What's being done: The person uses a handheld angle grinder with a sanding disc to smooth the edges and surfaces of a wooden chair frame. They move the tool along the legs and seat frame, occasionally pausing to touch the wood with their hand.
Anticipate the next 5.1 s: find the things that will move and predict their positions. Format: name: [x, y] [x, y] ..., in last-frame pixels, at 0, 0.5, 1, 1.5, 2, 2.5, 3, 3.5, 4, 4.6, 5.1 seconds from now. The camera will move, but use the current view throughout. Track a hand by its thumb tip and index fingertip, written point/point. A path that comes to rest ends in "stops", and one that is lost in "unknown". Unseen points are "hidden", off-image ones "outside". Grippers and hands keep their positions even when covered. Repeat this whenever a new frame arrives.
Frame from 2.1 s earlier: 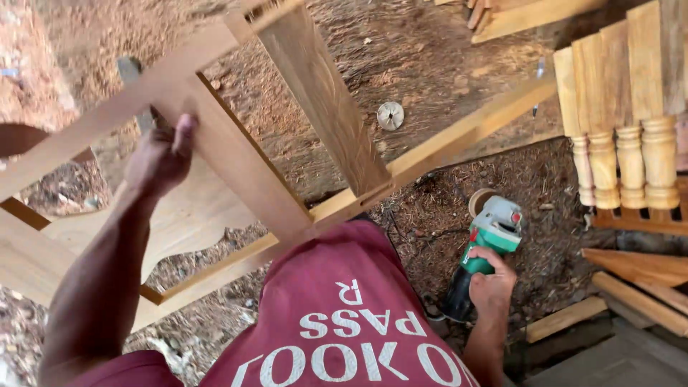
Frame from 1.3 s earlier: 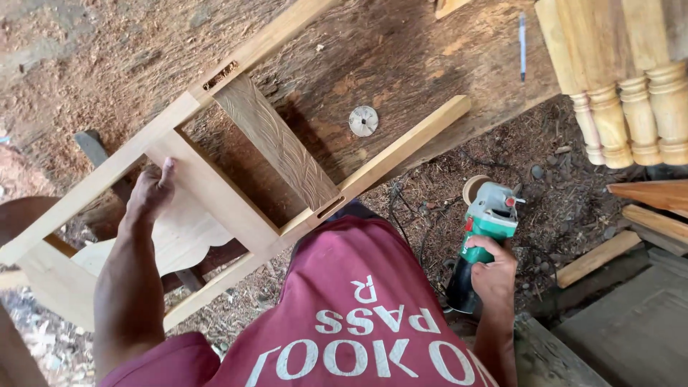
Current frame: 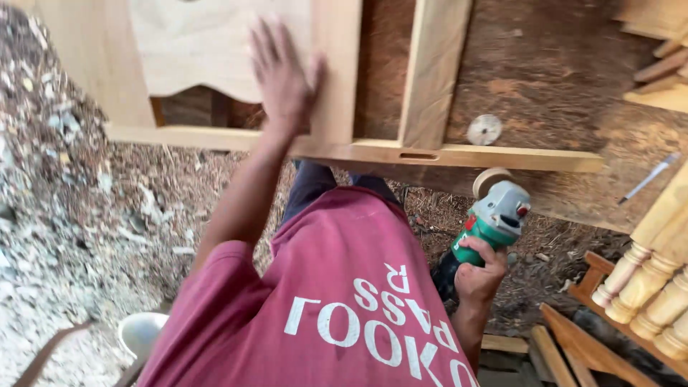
green and grey angle grinder: [486, 231] [347, 184] [225, 182] [175, 187] [159, 186] [162, 183] [173, 183] [195, 184] [213, 185] [198, 184] [153, 180]
wooden chair back frame: [331, 59] [307, 89] stops
left hand: [322, 54]/[275, 19] [232, 156]/[197, 126] [218, 240]/[186, 190] [175, 238]/[152, 192] [160, 235]/[135, 193] [160, 233]/[139, 190] [170, 234]/[151, 187] [189, 236]/[171, 188] [205, 235]/[189, 185] [193, 236]/[173, 186] [154, 229]/[127, 186]
right hand: [473, 266]/[462, 244] [348, 225]/[322, 216] [242, 218]/[209, 216] [184, 226]/[153, 218] [155, 222]/[138, 217] [147, 234]/[147, 215] [171, 220]/[147, 214] [196, 225]/[168, 214] [213, 225]/[186, 212] [193, 221]/[175, 213] [149, 221]/[138, 212]

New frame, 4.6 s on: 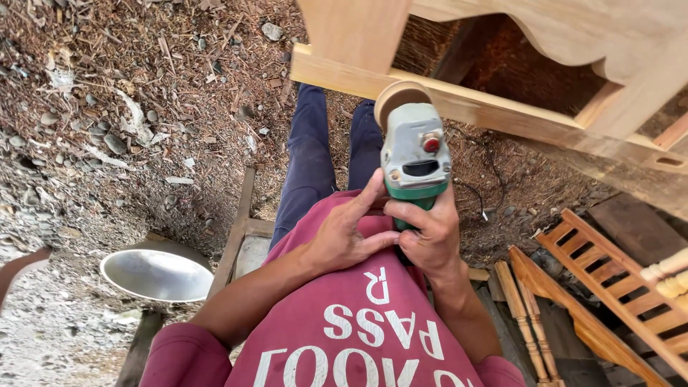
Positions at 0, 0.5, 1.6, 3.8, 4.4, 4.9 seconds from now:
green and grey angle grinder: [415, 170] [340, 153] [392, 165] [285, 109] [327, 174] [421, 183]
left hand: [401, 238]/[382, 169] [346, 224]/[303, 159] [386, 233]/[358, 166] unknown
right hand: [396, 217]/[382, 207] [325, 209]/[322, 200] [365, 217]/[369, 208] [313, 119]/[297, 127] [358, 213]/[339, 222] [412, 230]/[387, 221]

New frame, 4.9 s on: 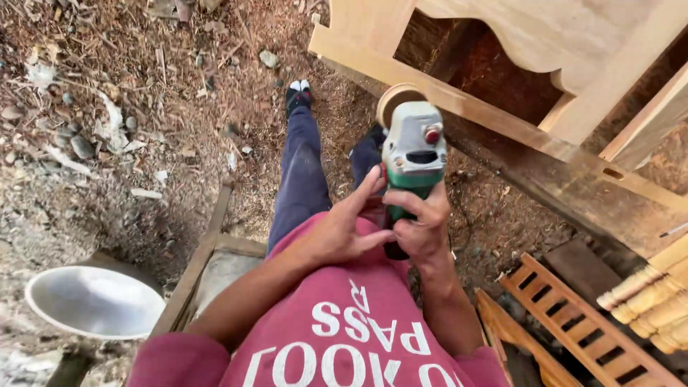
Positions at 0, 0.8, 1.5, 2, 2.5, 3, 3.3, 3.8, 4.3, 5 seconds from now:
green and grey angle grinder: [414, 163] [397, 134] [428, 144] [450, 153] [468, 161] [488, 169] [498, 173] [513, 183] [532, 191] [557, 198]
left hand: [395, 239]/[376, 168] [392, 209]/[365, 135] [413, 217]/[396, 143] [434, 223]/[422, 148] [447, 230]/[441, 156] [463, 236]/[460, 163] [470, 238]/[470, 167] [484, 244]/[490, 174] [503, 249]/[512, 181] [530, 258]/[542, 188]
right hand: [402, 218]/[378, 202] [397, 187]/[371, 175] [420, 195]/[399, 182] [437, 205]/[421, 188] [449, 210]/[438, 194] [465, 215]/[459, 201] [473, 215]/[469, 203] [486, 223]/[483, 208] [502, 229]/[503, 214] [523, 235]/[526, 222]

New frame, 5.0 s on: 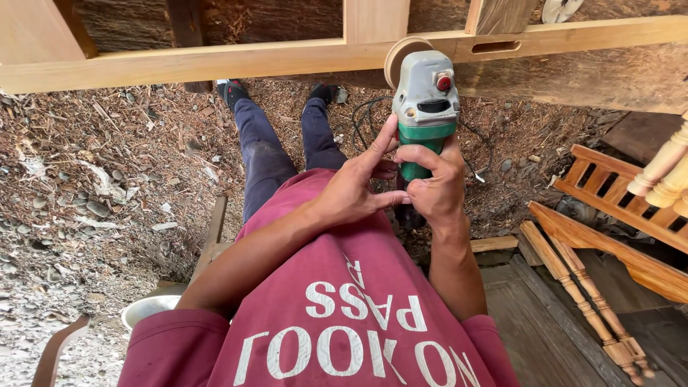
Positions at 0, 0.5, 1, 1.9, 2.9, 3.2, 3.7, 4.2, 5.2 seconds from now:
green and grey angle grinder: [426, 116] [456, 112] [490, 115] [389, 116] [399, 104] [391, 103] [397, 101] [396, 110] [385, 108]
left hand: [412, 200]/[393, 114] [436, 193]/[425, 105] [460, 193]/[460, 101] [388, 197]/[358, 110] [397, 191]/[365, 100] [387, 192]/[354, 104] [391, 192]/[360, 102] [393, 195]/[362, 105] [383, 195]/[349, 108]
right hand: [415, 171]/[396, 159] [443, 171]/[421, 152] [457, 169]/[449, 151] [357, 190]/[377, 144] [364, 168]/[384, 132] [387, 160]/[382, 135] [390, 156]/[387, 132] [389, 160]/[384, 140] [383, 159]/[374, 138]

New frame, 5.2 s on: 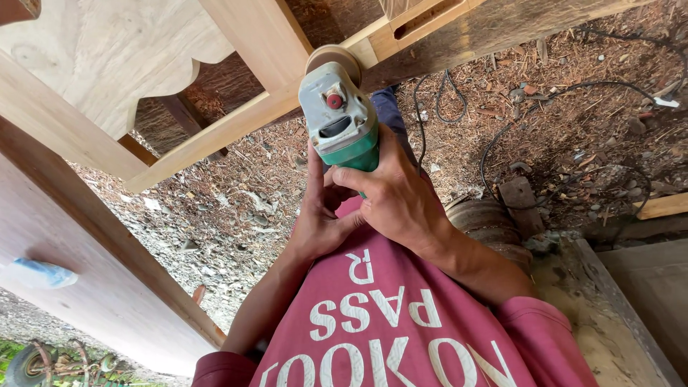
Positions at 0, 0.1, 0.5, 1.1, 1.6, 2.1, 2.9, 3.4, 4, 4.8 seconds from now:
green and grey angle grinder: [340, 129] [333, 133] [350, 150] [318, 157] [238, 192] [220, 200] [238, 193] [250, 185] [266, 181] [217, 198]
left hand: [370, 212]/[306, 141] [365, 214]/[301, 147] [329, 191]/[286, 150] [209, 183]/[161, 198] [265, 243]/[227, 211] [244, 247]/[211, 220] [261, 241]/[226, 212] [271, 238]/[235, 205] [278, 239]/[242, 202] [243, 246]/[207, 220]
right hand: [350, 181]/[322, 170] [347, 183]/[318, 175] [379, 199]/[336, 200] [354, 208]/[319, 201] [270, 226]/[239, 234] [253, 232]/[226, 241] [272, 226]/[239, 234] [284, 222]/[250, 229] [305, 221]/[271, 223] [252, 229]/[223, 239]

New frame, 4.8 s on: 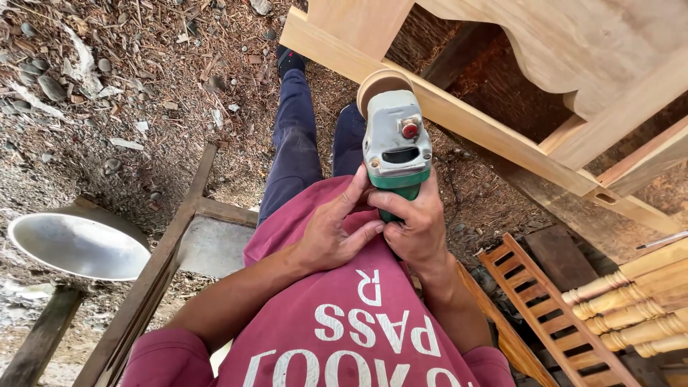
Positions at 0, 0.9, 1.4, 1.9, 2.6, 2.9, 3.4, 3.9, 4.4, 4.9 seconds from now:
green and grey angle grinder: [397, 156] [442, 176] [461, 187] [481, 196] [507, 209] [518, 214] [535, 219] [549, 225] [563, 229] [582, 237]
left hand: [380, 224]/[363, 166] [415, 235]/[413, 181] [432, 243]/[435, 190] [449, 250]/[458, 198] [477, 259]/[493, 210] [487, 262]/[506, 215] [505, 266]/[528, 222] [518, 270]/[542, 227] [529, 271]/[555, 232] [545, 270]/[577, 235]
right hand: [390, 209]/[363, 201] [420, 223]/[404, 211] [434, 230]/[423, 218] [447, 237]/[443, 225] [470, 249]/[467, 234] [478, 251]/[477, 237] [492, 254]/[494, 242] [503, 258]/[508, 246] [515, 264]/[521, 247] [520, 250]/[531, 250]

